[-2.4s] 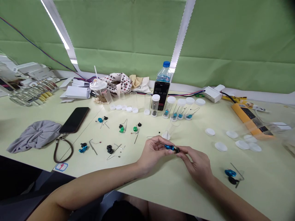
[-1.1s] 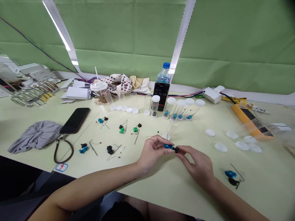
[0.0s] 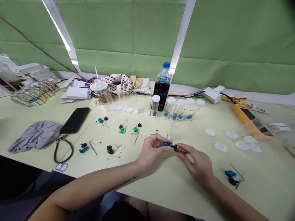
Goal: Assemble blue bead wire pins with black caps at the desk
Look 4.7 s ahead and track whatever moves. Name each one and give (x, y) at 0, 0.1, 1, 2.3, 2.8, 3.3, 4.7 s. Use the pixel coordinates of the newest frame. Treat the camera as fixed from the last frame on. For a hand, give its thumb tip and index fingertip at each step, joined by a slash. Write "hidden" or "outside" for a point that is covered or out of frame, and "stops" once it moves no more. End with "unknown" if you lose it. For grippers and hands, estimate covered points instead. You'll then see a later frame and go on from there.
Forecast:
left hand: (173, 149)/(168, 143) (173, 150)/(169, 144) (174, 153)/(170, 147) (176, 155)/(170, 148) (176, 155)/(170, 148) (175, 152)/(169, 146) (174, 152)/(169, 147)

